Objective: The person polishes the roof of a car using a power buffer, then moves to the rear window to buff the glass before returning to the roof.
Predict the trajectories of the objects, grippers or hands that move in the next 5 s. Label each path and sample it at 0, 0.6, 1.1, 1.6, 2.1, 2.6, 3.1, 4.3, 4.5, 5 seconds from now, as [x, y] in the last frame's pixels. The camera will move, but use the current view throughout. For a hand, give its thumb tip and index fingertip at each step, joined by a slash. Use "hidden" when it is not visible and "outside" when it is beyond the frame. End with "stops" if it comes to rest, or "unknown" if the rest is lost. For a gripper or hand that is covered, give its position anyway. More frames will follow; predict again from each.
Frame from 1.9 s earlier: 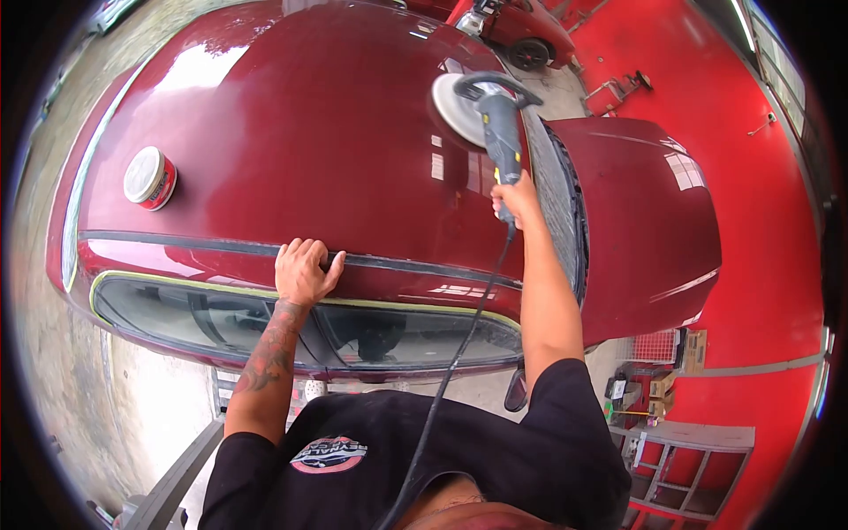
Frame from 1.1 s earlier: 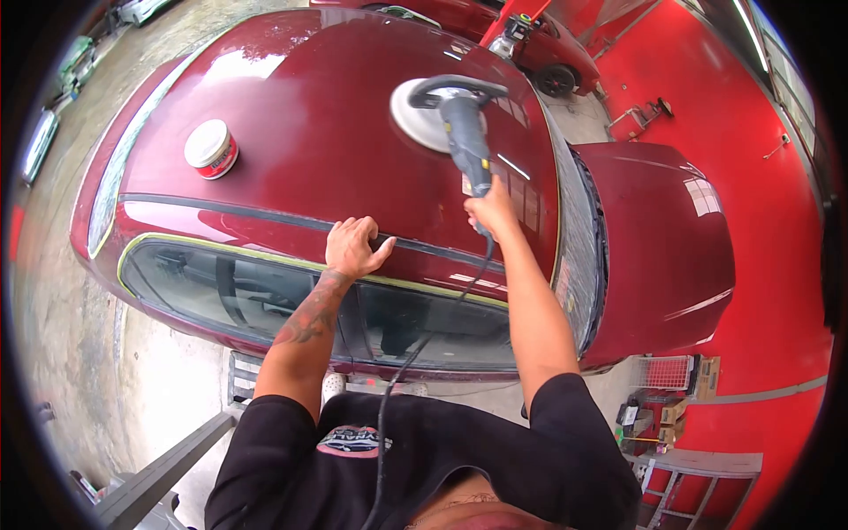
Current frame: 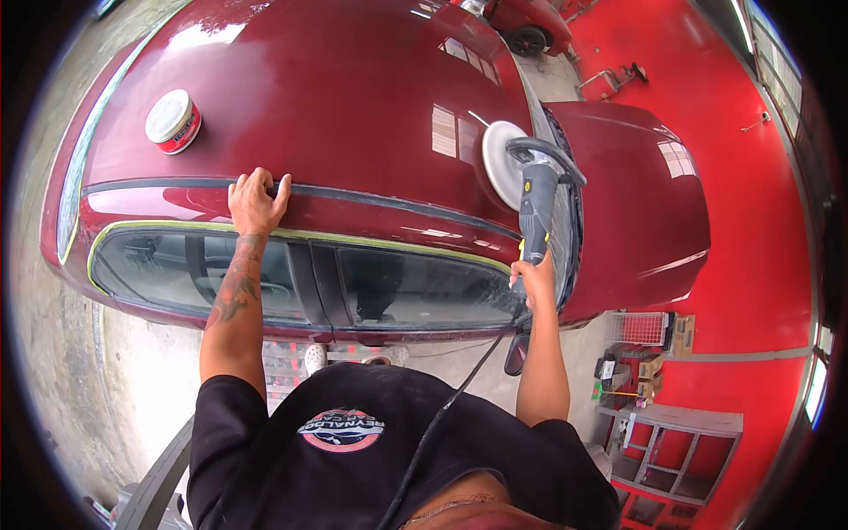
gray corded power buffer with white pad: [535, 188] [494, 186] [381, 137] [418, 118] [499, 137] [529, 154] [470, 104] [420, 72] [457, 81] [527, 122]
right hand: [514, 263]/[528, 248] [482, 287]/[500, 263] [416, 250]/[436, 208] [440, 222]/[454, 191] [487, 220]/[500, 205] [506, 223]/[519, 212] [462, 186]/[478, 174] [435, 155]/[451, 134] [463, 161]/[475, 146] [515, 184]/[528, 175]

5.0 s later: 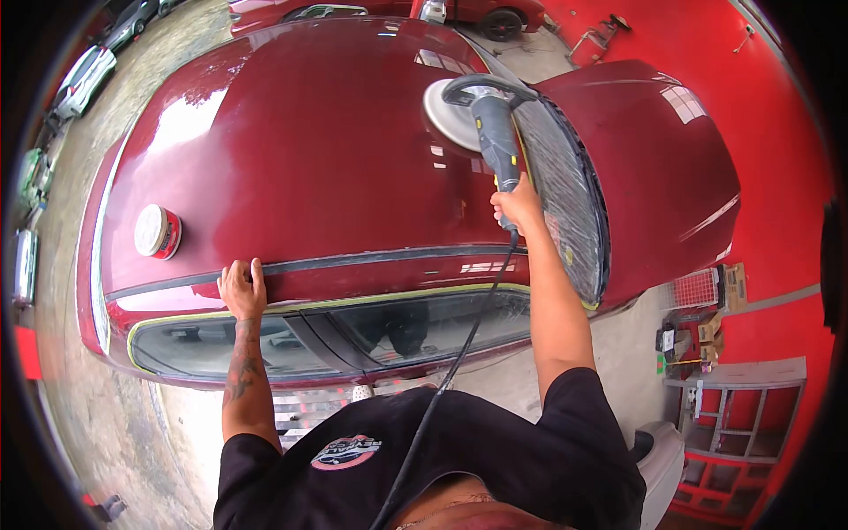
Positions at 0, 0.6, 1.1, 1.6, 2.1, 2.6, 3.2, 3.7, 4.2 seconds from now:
gray corded power buffer with white pad: [489, 126] [417, 83] [288, 85] [294, 74] [438, 76] [477, 117] [310, 113] [367, 135] [513, 169]
right hand: [495, 199]/[509, 183] [434, 150]/[447, 132] [325, 142]/[334, 119] [326, 132]/[337, 111] [448, 140]/[460, 124] [484, 189]/[498, 173] [359, 190]/[369, 158] [410, 229]/[424, 198] [508, 248]/[520, 230]

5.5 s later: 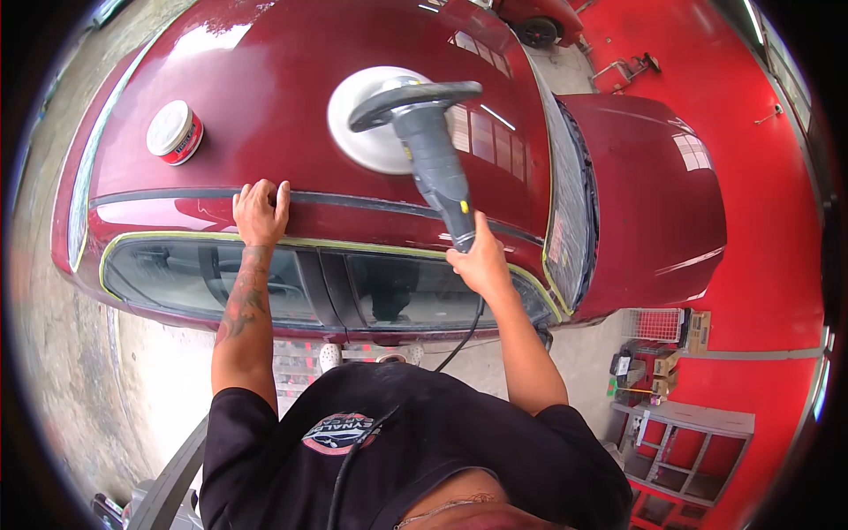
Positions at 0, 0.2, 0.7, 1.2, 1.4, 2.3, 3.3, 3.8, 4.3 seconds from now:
gray corded power buffer with white pad: [423, 142] [482, 160] [547, 219] [470, 176] [423, 162] [383, 123] [542, 168] [454, 111] [359, 88]
right hand: [454, 249]/[471, 213] [487, 264]/[504, 240] [521, 304]/[540, 283] [475, 291]/[495, 262] [452, 278]/[470, 241] [426, 227]/[439, 188] [523, 248]/[538, 226] [464, 209]/[478, 185] [404, 183]/[420, 144]

